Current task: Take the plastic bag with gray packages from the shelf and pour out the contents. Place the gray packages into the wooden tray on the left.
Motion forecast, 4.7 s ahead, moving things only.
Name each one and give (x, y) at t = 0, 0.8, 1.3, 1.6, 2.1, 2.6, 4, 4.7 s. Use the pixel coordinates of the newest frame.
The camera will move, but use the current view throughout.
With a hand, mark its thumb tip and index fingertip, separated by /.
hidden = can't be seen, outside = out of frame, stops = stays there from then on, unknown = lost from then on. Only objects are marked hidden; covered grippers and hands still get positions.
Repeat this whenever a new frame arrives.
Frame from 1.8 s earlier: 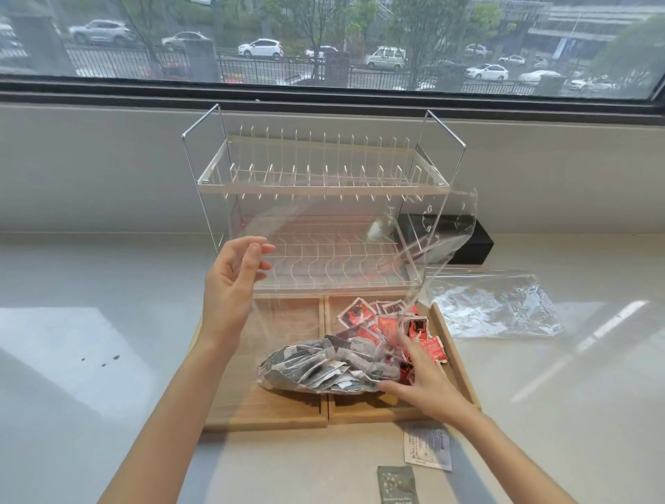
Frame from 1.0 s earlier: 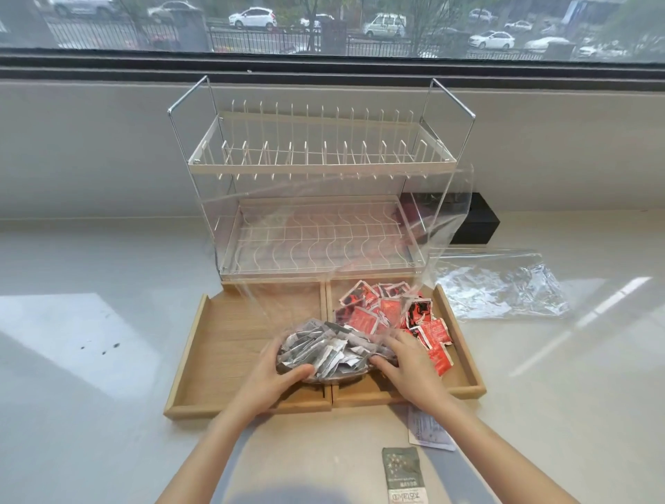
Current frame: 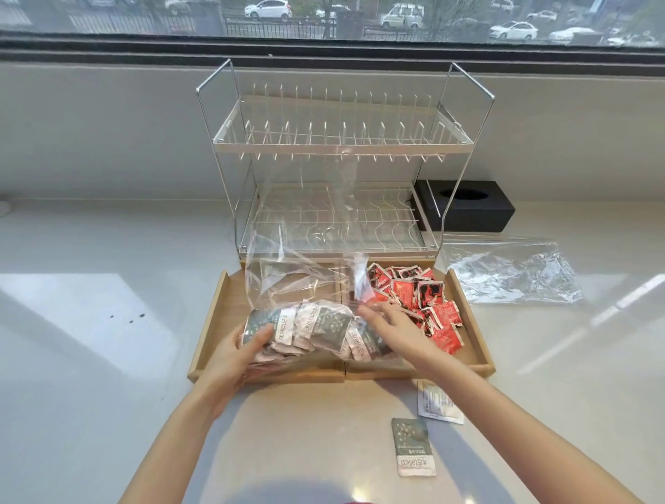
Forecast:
clear plastic zip bag: (310, 265) (295, 272) (299, 273) (298, 270) (302, 266) (301, 251) (351, 228) (348, 318)
pile of gray packets: (314, 333) (298, 313) (300, 296) (299, 285) (311, 287) (298, 277) (293, 306) (293, 306)
left hand: (272, 327)/(275, 320) (251, 305)/(259, 304) (242, 288)/(257, 291) (245, 286)/(255, 277) (239, 254)/(235, 257) (229, 233)/(232, 215) (279, 273)/(271, 218) (278, 326)/(275, 308)
right hand: (350, 318)/(360, 306) (348, 291)/(348, 300) (352, 270)/(348, 280) (358, 264)/(354, 270) (360, 238)/(368, 234) (372, 222)/(367, 210) (430, 258)/(430, 213) (419, 325)/(418, 320)

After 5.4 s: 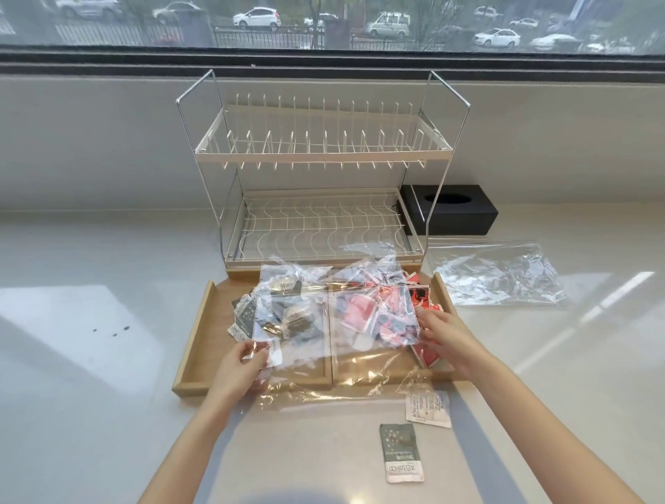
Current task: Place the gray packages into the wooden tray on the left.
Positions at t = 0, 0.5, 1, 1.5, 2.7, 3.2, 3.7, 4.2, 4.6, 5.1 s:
clear plastic zip bag: (338, 327) (329, 329) (336, 328) (339, 317) (560, 279) (521, 259) (496, 273) (484, 278) (486, 277) (497, 272)
left hand: (264, 350)/(266, 345) (260, 300)/(257, 299) (257, 294)/(264, 296) (257, 284)/(253, 256) (484, 248)/(478, 226) (484, 240)/(456, 215) (477, 250)/(448, 226) (471, 267)/(449, 247) (473, 261)/(452, 238) (478, 260)/(456, 234)
right hand: (412, 308)/(408, 310) (404, 307)/(395, 300) (414, 286)/(405, 292) (424, 270)/(421, 253) (627, 242)/(618, 219) (574, 234)/(566, 214) (517, 251)/(521, 226) (500, 266)/(500, 247) (500, 263)/(500, 241) (511, 262)/(506, 234)

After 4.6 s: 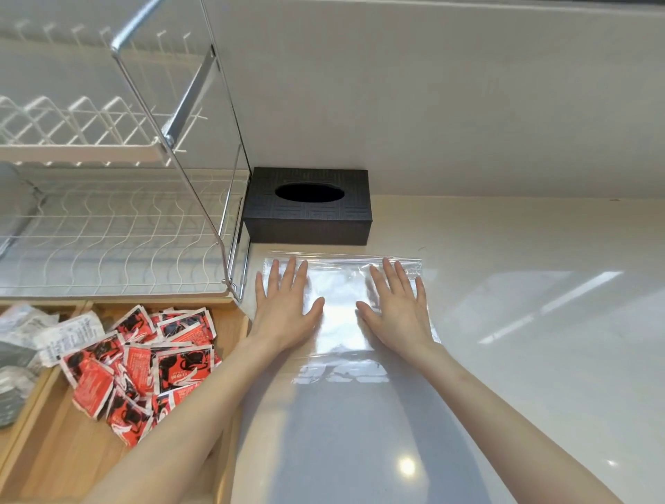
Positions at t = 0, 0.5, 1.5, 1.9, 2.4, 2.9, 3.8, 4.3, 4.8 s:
pile of gray packets: (23, 353) (23, 353) (23, 353) (23, 353) (23, 353) (23, 353) (51, 355) (59, 352) (65, 351)
left hand: (320, 294)/(302, 255) (266, 323)/(250, 273) outside outside outside outside outside outside outside
right hand: (360, 298)/(372, 261) (323, 326)/(333, 274) outside outside/(134, 496) outside outside outside/(14, 332) outside outside

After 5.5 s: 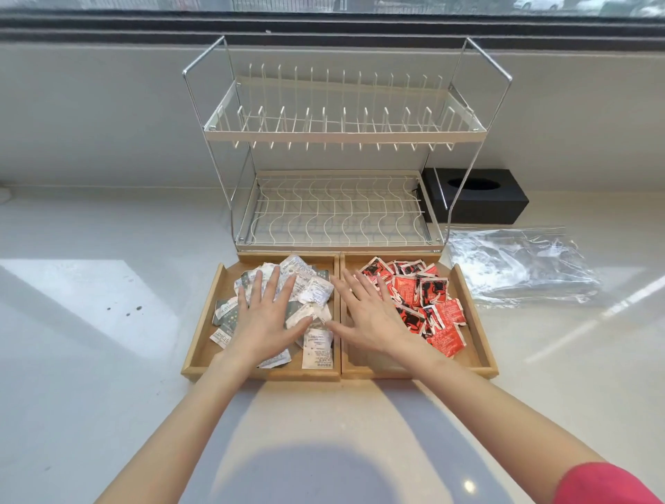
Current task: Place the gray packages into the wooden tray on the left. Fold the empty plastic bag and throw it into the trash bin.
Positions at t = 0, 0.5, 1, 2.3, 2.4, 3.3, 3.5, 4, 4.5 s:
clear plastic zip bag: (522, 267) (522, 267) (522, 267) (524, 264) (529, 268) (556, 290) (555, 299) (554, 321) (573, 314)
clear plastic zip bag: (524, 269) (524, 269) (524, 269) (526, 264) (531, 268) (561, 290) (564, 300) (564, 322) (589, 315)
pile of gray packets: (286, 309) (272, 303) stops
left hand: (310, 311)/(291, 266) (403, 320)/(386, 270) (503, 326)/(492, 278) (530, 308)/(520, 285) (531, 314)/(523, 290) (555, 301)/(537, 312) (549, 317)/(544, 322) (537, 320)/(543, 305) (554, 303)/(570, 295)
right hand: (324, 316)/(331, 269) (425, 317)/(433, 270) (525, 327)/(526, 280) (586, 323)/(576, 307) (599, 339)/(586, 319) (590, 337)/(562, 322) (584, 354)/(559, 336) (610, 322)/(604, 297) (629, 310)/(611, 302)

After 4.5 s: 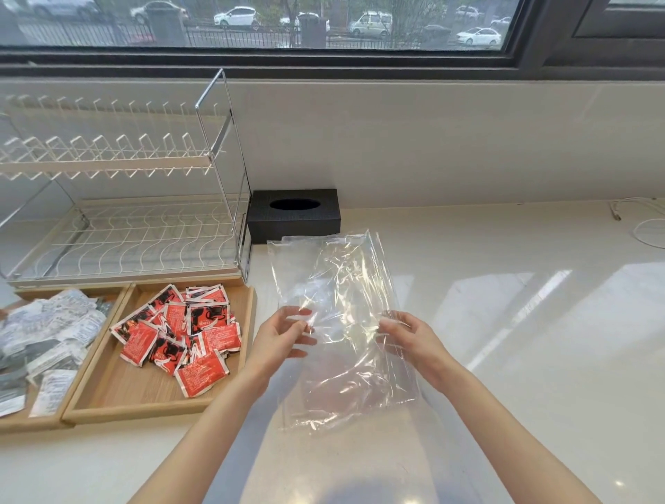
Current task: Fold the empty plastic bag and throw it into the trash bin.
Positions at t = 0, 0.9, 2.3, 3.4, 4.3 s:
clear plastic zip bag: (332, 330) (282, 359) outside outside outside
clear plastic zip bag: (348, 330) (298, 357) outside outside outside
left hand: (302, 322)/(312, 312) (233, 355)/(235, 347) outside outside outside
right hand: (377, 323)/(378, 315) (336, 346)/(333, 342) outside outside outside

